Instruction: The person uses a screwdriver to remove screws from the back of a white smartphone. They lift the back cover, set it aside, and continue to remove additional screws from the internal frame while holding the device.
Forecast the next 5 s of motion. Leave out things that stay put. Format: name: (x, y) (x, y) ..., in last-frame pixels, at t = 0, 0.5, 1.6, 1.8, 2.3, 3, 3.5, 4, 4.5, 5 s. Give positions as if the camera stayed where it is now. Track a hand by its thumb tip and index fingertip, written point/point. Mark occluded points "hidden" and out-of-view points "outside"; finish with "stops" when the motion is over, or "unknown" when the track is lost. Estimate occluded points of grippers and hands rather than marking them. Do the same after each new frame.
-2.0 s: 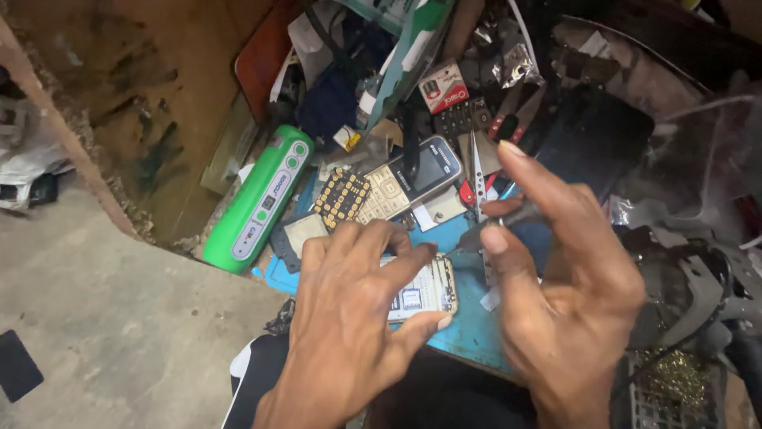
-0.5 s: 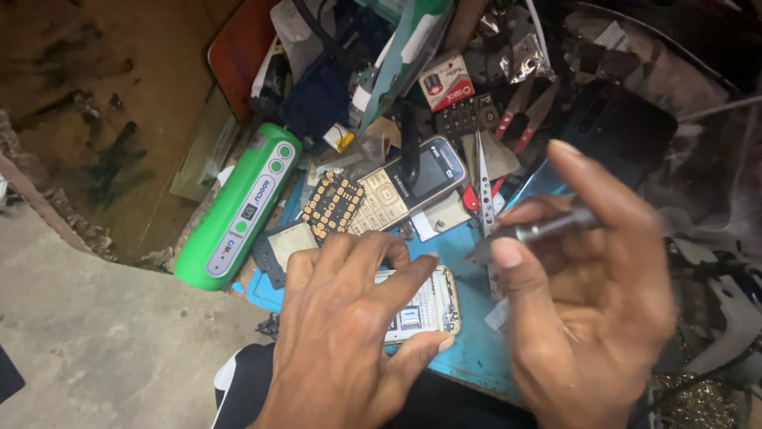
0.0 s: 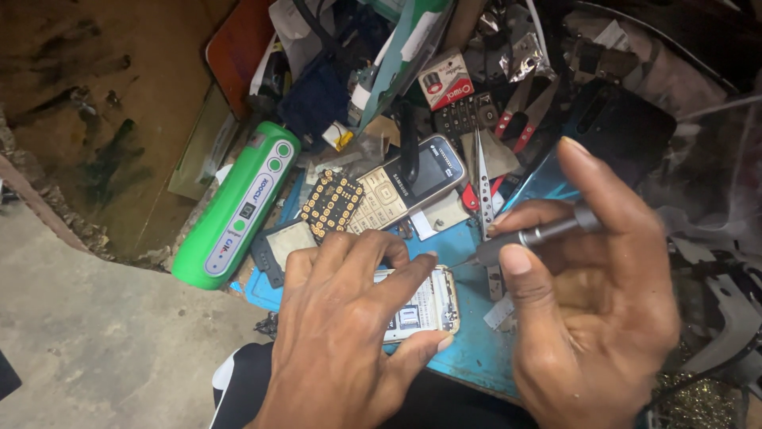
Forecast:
silver precision screwdriver: (533, 236) (529, 236) (512, 233) (507, 234) (508, 239) (517, 233) (527, 231) (517, 234) stops
right hand: (504, 239)/(577, 154) (500, 242)/(566, 157) (470, 236)/(513, 158) (490, 255)/(502, 171) (502, 253)/(518, 172) (472, 226)/(522, 146) (496, 229)/(546, 162) (503, 240)/(555, 150) (508, 248)/(561, 158) (491, 245)/(545, 169)

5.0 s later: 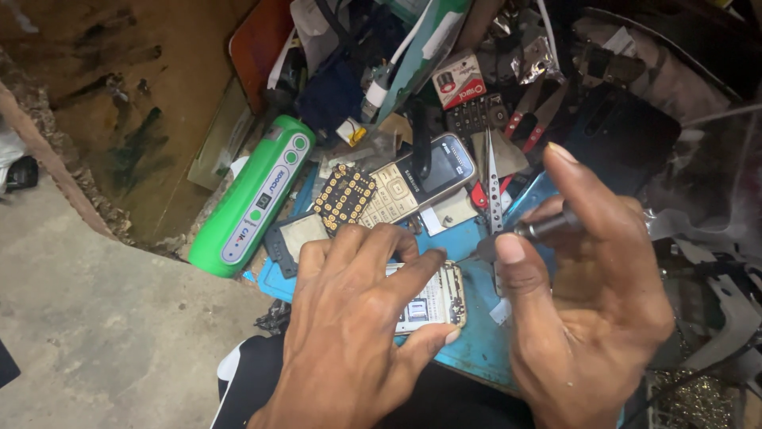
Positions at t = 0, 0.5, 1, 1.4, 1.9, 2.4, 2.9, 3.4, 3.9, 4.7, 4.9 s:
white phone with exposed back: (405, 305) (405, 306) (405, 308) (412, 311) (412, 311) (395, 309) (399, 259) (370, 257) (370, 254) (352, 269) (353, 270)
silver precision screwdriver: (530, 231) (526, 231) (542, 237) (597, 240) (510, 295) (536, 300) (565, 315) (533, 343) (526, 332) (508, 376) (509, 377)
left hand: (449, 341)/(440, 257) (449, 340)/(440, 258) (453, 341)/(441, 258) (448, 341)/(446, 263) (452, 352)/(452, 270) (413, 325)/(410, 269) (263, 278)/(346, 173) (244, 259)/(332, 165) (255, 260)/(335, 162) (211, 239)/(322, 212) (212, 240)/(321, 214)
right hand: (500, 239)/(556, 167) (510, 239)/(567, 161) (535, 237)/(610, 157) (597, 249)/(624, 184) (461, 304)/(464, 275) (477, 311)/(478, 286) (502, 298)/(506, 266) (467, 307)/(479, 272) (458, 300)/(471, 269) (434, 332)/(470, 319) (438, 334)/(474, 318)

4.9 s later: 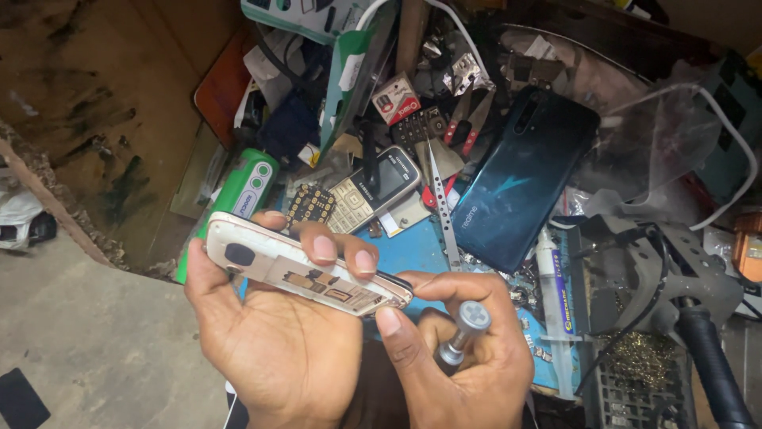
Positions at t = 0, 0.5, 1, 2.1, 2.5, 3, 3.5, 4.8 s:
white phone with exposed back: (310, 266) (313, 264) (335, 245) (323, 235) (317, 238) (317, 238) (317, 239) (327, 247)
silver precision screwdriver: (457, 343) (458, 339) (482, 315) (531, 324) (520, 308) (513, 305) (501, 310) (485, 282)
left hand: (188, 254)/(272, 221) (201, 249)/(283, 219) (393, 260)/(335, 185) (354, 238)/(335, 189) (345, 241)/(319, 187) (347, 241)/(321, 192) (349, 240)/(322, 192) (361, 247)/(333, 204)
right hand: (393, 314)/(423, 297) (397, 312)/(423, 295) (437, 275)/(428, 263) (598, 274)/(496, 238) (499, 301)/(479, 278) (464, 293)/(474, 278) (453, 298)/(461, 282) (463, 287)/(502, 241)

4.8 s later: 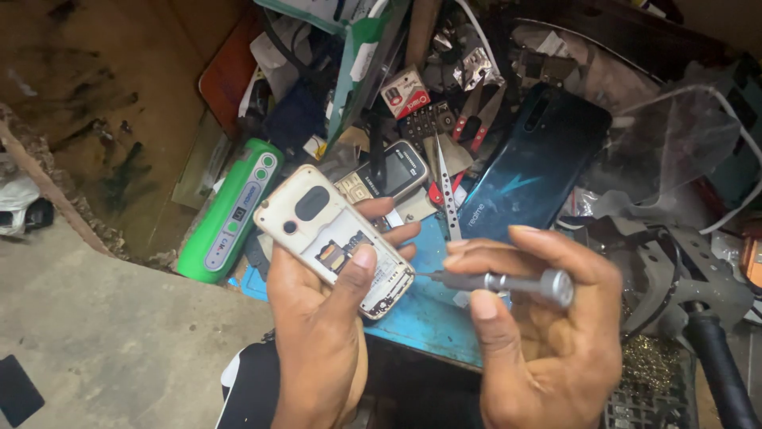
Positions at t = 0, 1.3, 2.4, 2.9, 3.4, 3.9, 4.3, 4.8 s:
white phone with exposed back: (335, 242) (330, 239) (389, 290) (396, 291) (399, 281) (391, 278) (402, 286) (410, 287)
silver precision screwdriver: (498, 282) (554, 295) (521, 285) (498, 289) (533, 293) (558, 292) (570, 299) (530, 288)
left hand: (370, 242)/(341, 198) (357, 240)/(336, 195) (353, 254)/(395, 210) (357, 253)/(396, 204) (357, 259)/(398, 209) (381, 283)/(344, 188) (390, 281)/(365, 190) (401, 325)/(379, 199)
right hand: (475, 287)/(517, 240) (527, 284)/(652, 261) (526, 274)/(583, 235) (475, 281)/(556, 265) (553, 272)/(611, 238) (519, 275)/(626, 230) (558, 275)/(630, 236) (494, 274)/(586, 249)

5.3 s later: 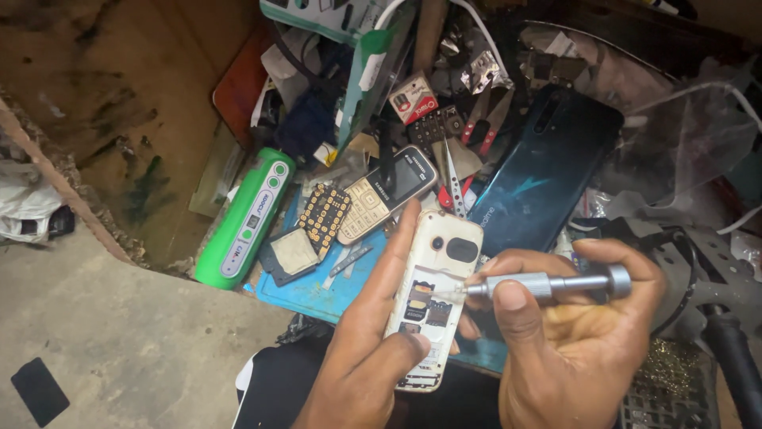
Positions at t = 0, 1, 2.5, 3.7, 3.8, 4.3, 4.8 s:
white phone with exposed back: (432, 300) (416, 282) (385, 268) (449, 303) (446, 306) (444, 301) (444, 297)
silver precision screwdriver: (538, 287) (542, 308) (494, 341) (527, 285) (520, 282) (507, 288) (506, 285)
left hand: (420, 349)/(416, 203) (414, 310)/(383, 196) (341, 256)/(341, 187) (452, 337)/(434, 267) (449, 336)/(446, 260) (441, 333)/(442, 249) (437, 330)/(443, 254)
right hand: (509, 273)/(582, 244) (515, 293)/(596, 288) (485, 280)/(478, 254) (500, 278)/(528, 235) (492, 273)/(511, 228) (487, 287)/(500, 227) (487, 291)/(501, 230)

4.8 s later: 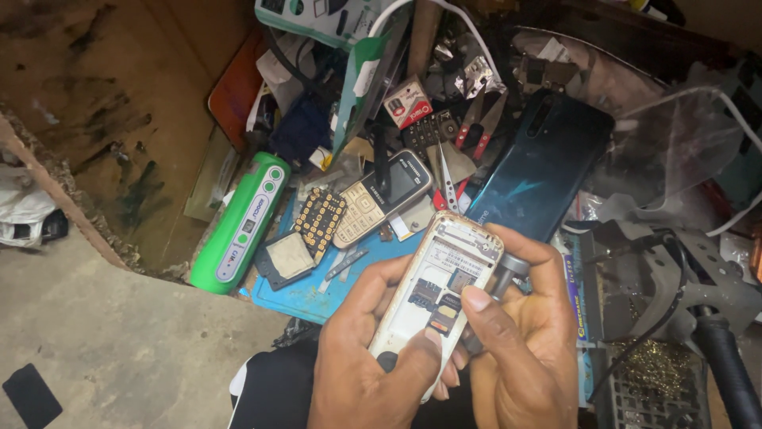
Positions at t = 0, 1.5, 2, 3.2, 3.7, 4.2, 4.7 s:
white phone with exposed back: (437, 302) (434, 299) (433, 299) (449, 303) (427, 297) (422, 295) (439, 295)
silver precision screwdriver: (498, 290) (498, 289) (501, 292) (508, 307) (554, 312) (520, 319) (502, 305)
left hand: (430, 335)/(435, 259) (432, 333)/(433, 247) (430, 333)/(430, 251) (439, 340)/(442, 265) (427, 321)/(416, 253) (422, 335)/(413, 265) (430, 326)/(431, 259)
right hand: (479, 296)/(493, 235) (490, 291)/(490, 235) (482, 289)/(487, 234) (465, 296)/(495, 239) (530, 274)/(501, 262) (461, 297)/(473, 240) (456, 299)/(459, 251)

